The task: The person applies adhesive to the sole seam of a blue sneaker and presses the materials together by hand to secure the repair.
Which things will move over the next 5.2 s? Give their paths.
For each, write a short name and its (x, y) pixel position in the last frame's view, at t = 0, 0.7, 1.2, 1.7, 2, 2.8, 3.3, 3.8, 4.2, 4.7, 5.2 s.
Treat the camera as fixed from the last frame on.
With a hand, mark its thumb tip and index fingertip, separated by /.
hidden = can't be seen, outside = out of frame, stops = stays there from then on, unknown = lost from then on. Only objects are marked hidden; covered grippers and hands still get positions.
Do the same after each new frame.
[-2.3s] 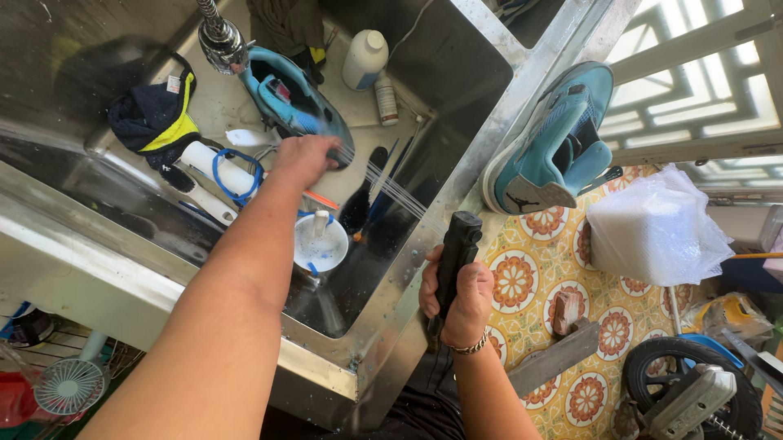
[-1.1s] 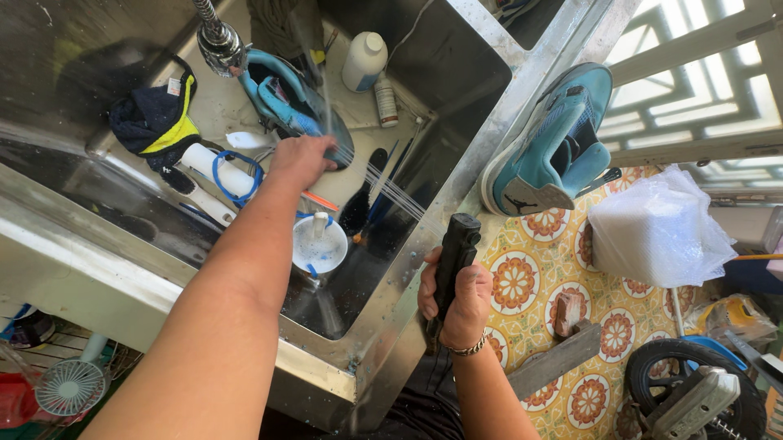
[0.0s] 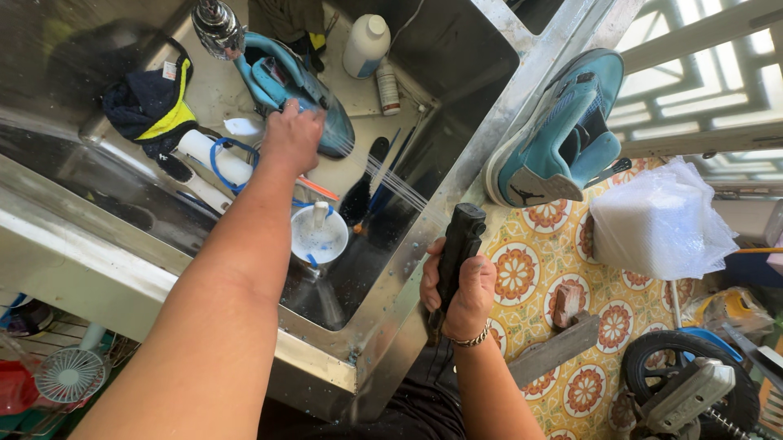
blue suede sneaker: (297, 95) (297, 94) (298, 93) (303, 95) (301, 94) (310, 106) (307, 108) (311, 105) stops
black water spray gun: (456, 255) (456, 255) (458, 255) (458, 257) (459, 255) (461, 256) (472, 259) (470, 257) (478, 262) (469, 262) (447, 250)
left hand: (307, 147)/(318, 119) (314, 140)/(315, 124) (311, 138)/(312, 124) (302, 115)/(313, 100) (267, 102)/(278, 79) (319, 75)/(300, 79) (312, 69)/(293, 63) (315, 95)/(297, 73) (304, 59)/(294, 73) (302, 55)/(294, 66) (310, 131)/(279, 92)
right hand: (483, 261)/(435, 249) (482, 260)/(433, 251) (484, 260)/(435, 249) (483, 261)/(437, 248) (483, 259)/(439, 244) (489, 257)/(441, 247) (510, 265)/(449, 253) (503, 264)/(446, 250) (519, 274)/(453, 255) (508, 272)/(445, 253) (434, 249)/(428, 227)

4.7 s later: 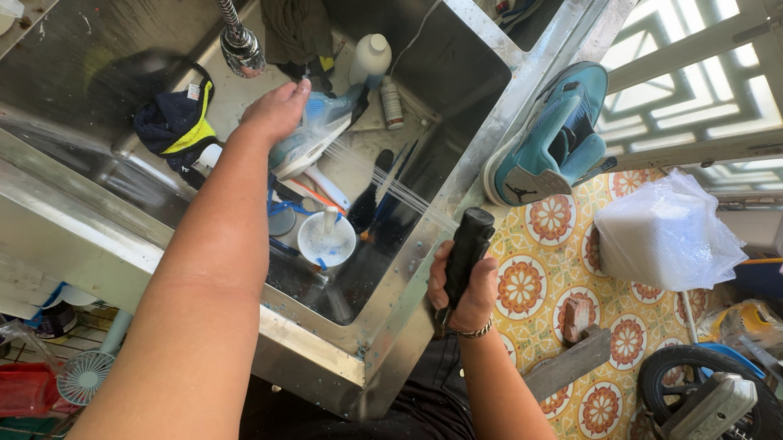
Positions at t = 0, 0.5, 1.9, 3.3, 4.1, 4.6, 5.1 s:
blue suede sneaker: (313, 127) (314, 122) (171, 208) (327, 184) (314, 144) (319, 150) (314, 154)
black water spray gun: (464, 259) (442, 249) hidden hidden hidden hidden hidden
left hand: (305, 83)/(298, 94) (314, 149)/(285, 116) (204, 199)/(169, 176) (322, 238)/(300, 213) (307, 219)/(284, 176) (310, 215)/(288, 173) (326, 224)/(283, 180)
right hand: (499, 266)/(441, 253) (430, 247)/(424, 228) (380, 267)/(387, 246) (332, 255)/(377, 177) (331, 208)/(365, 133) (340, 210)/(367, 134) (342, 212)/(362, 135)

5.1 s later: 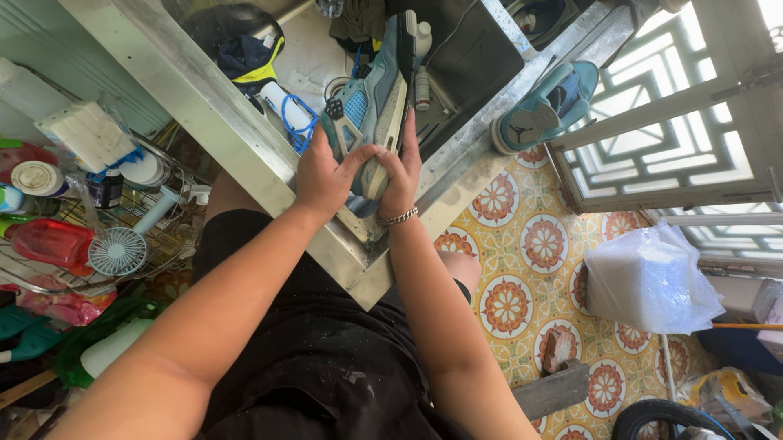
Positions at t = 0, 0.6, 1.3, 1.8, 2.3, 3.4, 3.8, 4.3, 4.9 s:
blue suede sneaker: (376, 104) (379, 106) (375, 104) (381, 115) (387, 151) (383, 153) (377, 151) (372, 182) (370, 179)
left hand: (374, 150)/(349, 116) (376, 149)/(351, 120) (367, 163)/(354, 120) (367, 176)/(328, 125) (380, 175)/(364, 152) (373, 185)/(344, 209) (352, 189)/(347, 174) (366, 207)/(349, 203) (371, 200)/(345, 206)
right hand: (385, 152)/(410, 106) (386, 152)/(413, 110) (387, 151)/(410, 108) (397, 149)/(393, 121) (410, 179)/(381, 154) (399, 198)/(373, 167) (377, 212)/(369, 170) (362, 226)/(380, 213) (364, 227)/(381, 229)

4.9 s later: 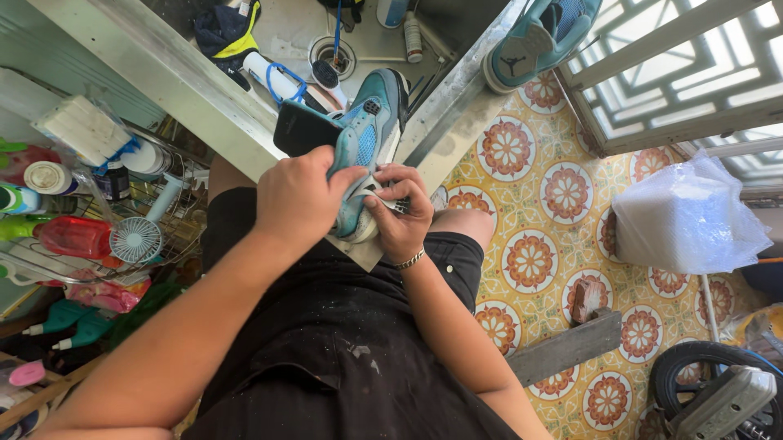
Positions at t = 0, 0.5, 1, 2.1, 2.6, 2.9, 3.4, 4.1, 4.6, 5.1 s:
left hand: (366, 171)/(340, 179) (347, 193)/(362, 184) (377, 175)/(344, 184) (356, 172)/(338, 179) (347, 179)/(336, 177) (354, 181)/(344, 180) (352, 189)/(345, 184) (349, 193)/(347, 188) (353, 181)/(340, 181) (356, 175)/(346, 173)
right hand: (363, 199)/(382, 200) (366, 201)/(384, 201) (375, 202)/(390, 202) (369, 209)/(381, 199) (369, 213)/(381, 201) stops

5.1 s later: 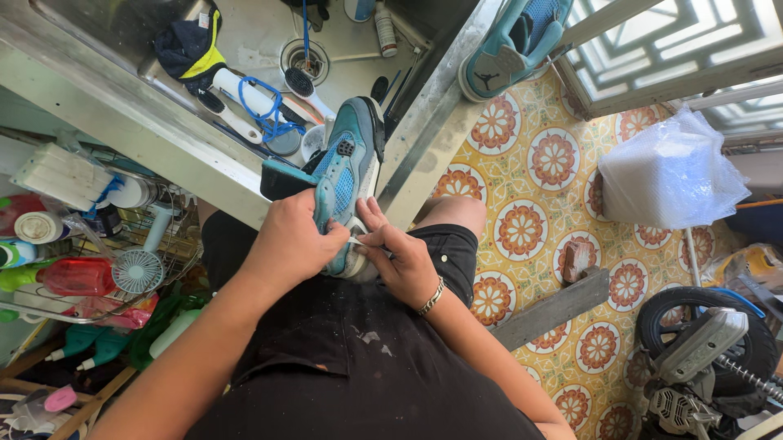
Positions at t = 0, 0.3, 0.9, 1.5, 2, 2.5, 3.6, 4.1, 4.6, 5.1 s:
left hand: (340, 219)/(330, 215) (346, 216)/(332, 217) (345, 215)/(331, 213) (340, 215)/(328, 214) (332, 219)/(322, 217) (326, 222)/(320, 218) (336, 223)/(330, 218) (333, 230)/(333, 221) (334, 231)/(336, 220) (323, 240)/(330, 225)

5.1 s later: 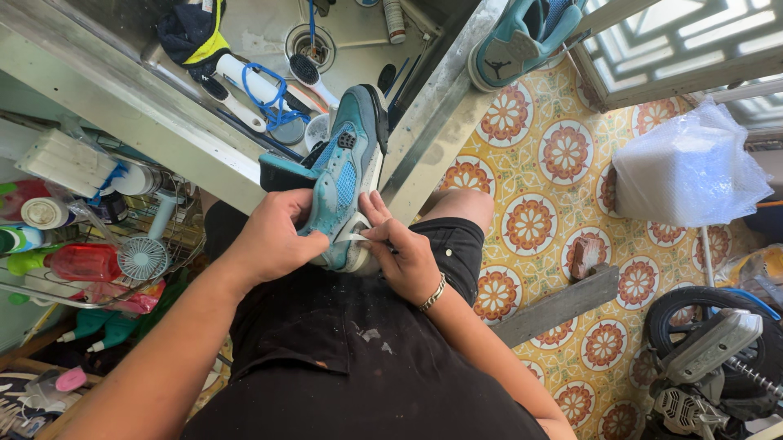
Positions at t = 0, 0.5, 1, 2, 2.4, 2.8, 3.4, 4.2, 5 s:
left hand: (325, 233)/(333, 218) (323, 233)/(333, 215) (336, 233)/(347, 203) (353, 251)/(363, 214) (352, 261)/(365, 218) (348, 265)/(365, 220) (354, 256)/(362, 224) (348, 248)/(350, 224) (347, 236)/(345, 224)
right hand: (368, 241)/(372, 235) (368, 240)/(374, 235) (374, 227)/(379, 224) (383, 224)/(389, 222) (385, 222)/(389, 220) (387, 221)/(390, 221) (385, 223)/(390, 222) stops

